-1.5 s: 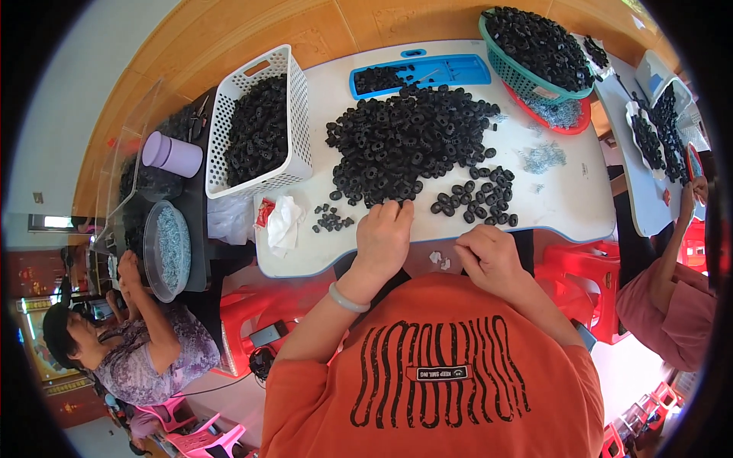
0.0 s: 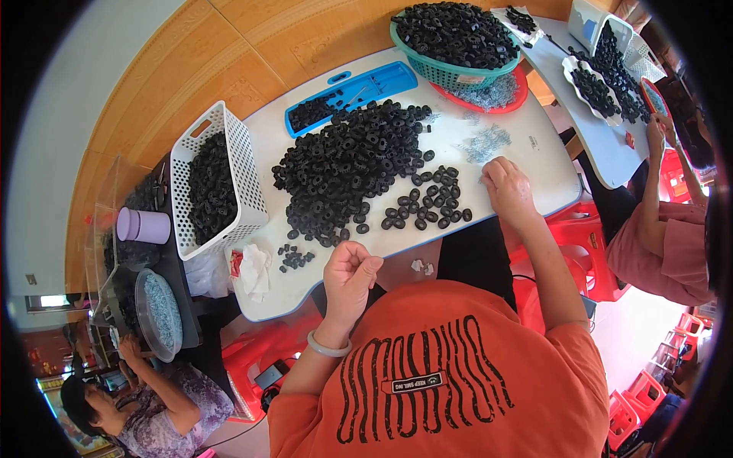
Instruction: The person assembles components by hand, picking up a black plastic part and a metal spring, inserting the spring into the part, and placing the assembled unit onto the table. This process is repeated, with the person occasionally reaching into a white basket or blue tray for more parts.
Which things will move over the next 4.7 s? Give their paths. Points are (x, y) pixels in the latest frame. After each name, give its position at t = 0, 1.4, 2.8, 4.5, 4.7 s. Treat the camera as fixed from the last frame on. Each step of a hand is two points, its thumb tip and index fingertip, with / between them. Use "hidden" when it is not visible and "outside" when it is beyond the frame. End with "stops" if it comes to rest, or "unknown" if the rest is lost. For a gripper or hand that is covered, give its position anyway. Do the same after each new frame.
black oval plastic shell: hidden (452, 239) (438, 267) (416, 308) (414, 306)
small metal spring: hidden (460, 237) (443, 271) hidden hidden
left hand: (375, 258)/(372, 252) (455, 242)/(456, 224) (423, 261)/(435, 268) (438, 338)/(422, 304) (437, 333)/(421, 301)
right hand: (487, 179)/(488, 176) (472, 237)/(468, 227) (463, 241)/(475, 218) (442, 312)/(435, 302) (433, 309)/(424, 299)

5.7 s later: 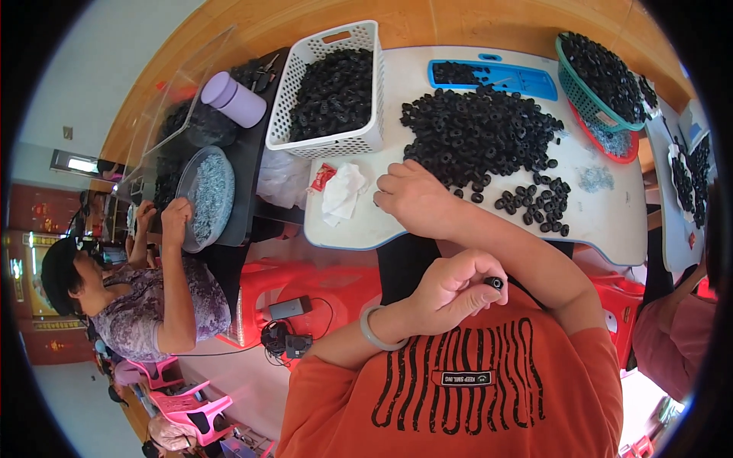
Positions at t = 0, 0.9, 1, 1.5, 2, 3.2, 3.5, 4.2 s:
black oval plastic shell: (494, 283) (460, 267) (461, 266) (428, 249) (463, 254) (480, 285) (480, 284) (472, 289)
small black plastic insert: hidden hidden hidden hidden (473, 253) (491, 283) hidden hidden
left hand: (491, 296)/(500, 280) (462, 276)/(465, 264) (462, 275)/(465, 263) (432, 256)/(433, 241) (468, 267)/(465, 250) (491, 300)/(480, 283) (493, 296)/(484, 281) (489, 291)/(481, 279)
right hand: (397, 208)/(396, 206) (380, 198)/(377, 198) (378, 202)/(376, 202) (399, 184)/(395, 180) (479, 254)/(474, 246) (501, 278)/(500, 281) (502, 278)/(496, 280) (483, 283)/(470, 296)

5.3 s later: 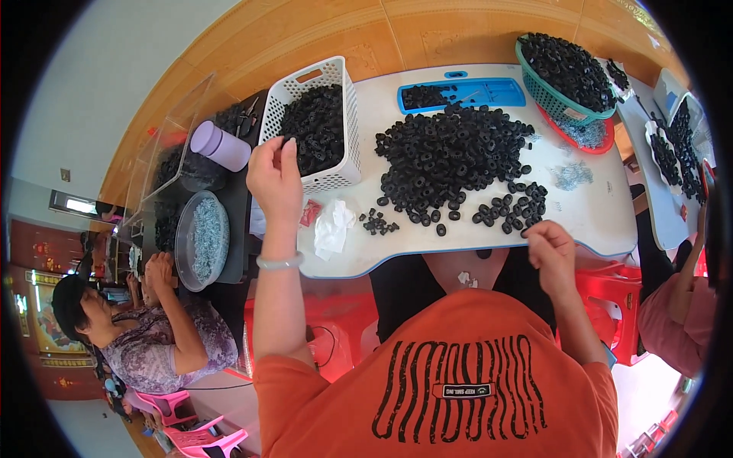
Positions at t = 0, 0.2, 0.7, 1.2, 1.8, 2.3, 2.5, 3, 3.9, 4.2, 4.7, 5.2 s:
black oval plastic shell: hidden hidden (549, 228) (549, 231) (491, 280) (471, 270) (464, 267) (470, 267) (495, 272) (501, 283) (499, 291) (487, 290)
small metal spring: hidden hidden hidden hidden hidden hidden hidden hidden (552, 217) (523, 270) (510, 286) hidden
left hand: (296, 148)/(284, 144) (306, 154)/(297, 150) (355, 227)/(350, 220) (417, 239)/(414, 231) (495, 286)/(492, 271) (469, 276)/(477, 264) (466, 273)/(472, 263) (471, 272)/(476, 262) (494, 281)/(491, 263) (500, 300)/(502, 273) (492, 304)/(495, 281) (489, 297)/(489, 283)
right hand: (530, 238)/(528, 237) (550, 227)/(552, 221) (548, 232)/(550, 224) (544, 241)/(547, 231) (504, 276)/(498, 257) (558, 195)/(558, 188) (559, 195)/(559, 192) (567, 200)/(566, 195) (556, 220)/(556, 217) (533, 267)/(530, 260) (519, 286)/(517, 276) (501, 292)/(498, 285)

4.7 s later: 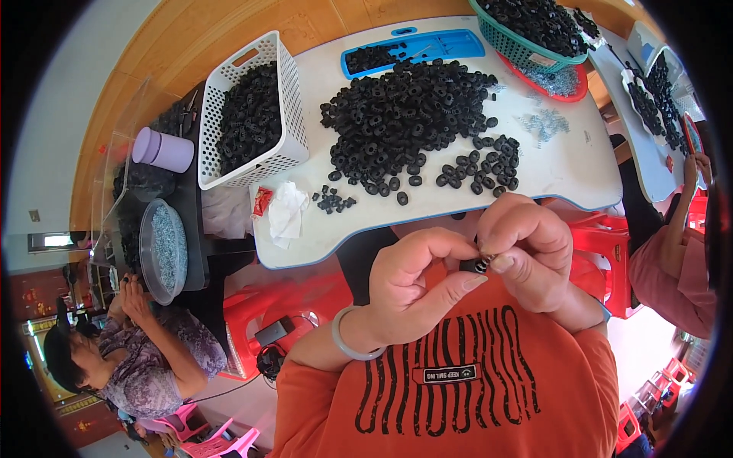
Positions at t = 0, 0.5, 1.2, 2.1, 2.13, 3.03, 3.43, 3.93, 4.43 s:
black oval plastic shell: (473, 267) (459, 267) (434, 291) (429, 276) (431, 276) (394, 259) (413, 275) (414, 281) (406, 273)
small black plastic insert: hidden hidden hidden hidden hidden (412, 245) (425, 272) (426, 274) hidden
left hand: (467, 283)/(467, 256) (463, 274)/(460, 258) (435, 303)/(440, 281) (432, 286)/(435, 267) (434, 286)/(437, 267) (396, 274)/(391, 255) (419, 289)/(410, 271) (422, 294)/(416, 275) (417, 280)/(403, 271)
right hand: (496, 262)/(492, 250) (475, 268)/(471, 262) (360, 214)/(358, 211) (346, 215)/(345, 211) (345, 218)/(344, 214) (423, 246)/(407, 238) (434, 271)/(427, 265) (437, 272)/(439, 274) (424, 263)/(424, 272)

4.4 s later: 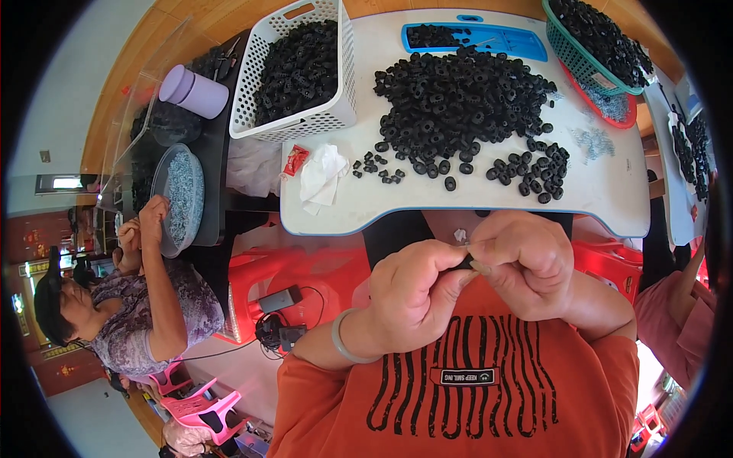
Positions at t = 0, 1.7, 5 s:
black oval plastic shell: (464, 263) (451, 252) hidden
left hand: (472, 272)/(461, 261) (458, 255)/(446, 233) (433, 189)/(434, 175)
right hand: (484, 256)/(487, 265) (463, 277)/(440, 264) (467, 209)/(465, 199)

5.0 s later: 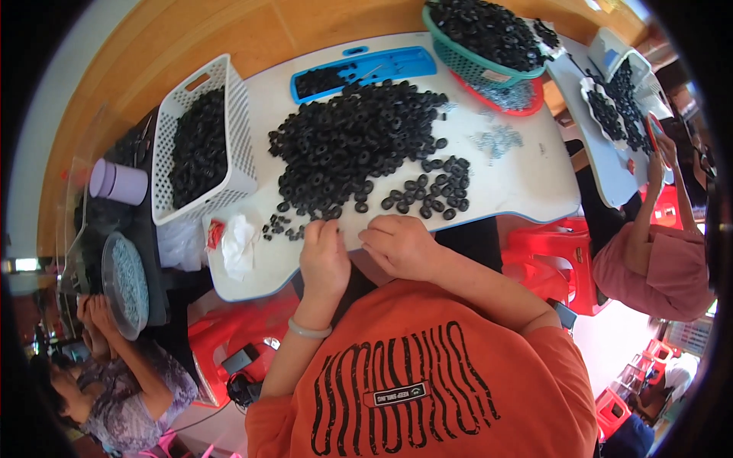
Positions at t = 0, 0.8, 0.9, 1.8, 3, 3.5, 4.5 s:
black oval plastic shell: hidden (339, 251) (343, 254) (408, 270) (391, 296) (380, 299) (351, 312)
small metal spring: hidden hidden hidden (456, 254) (394, 301) (386, 297) hidden
left hand: (340, 234)/(336, 221) (344, 254)/(343, 243) (348, 257)/(347, 245) (414, 283)/(409, 259) (384, 307)/(396, 288) (382, 307)/(381, 289) (351, 320)/(352, 310)
right hand: (374, 245)/(368, 238) (475, 179)/(476, 170) (473, 178)/(474, 169) (468, 246)/(455, 241) (408, 300)/(397, 292) (393, 293)/(387, 289) (280, 243)/(272, 237)

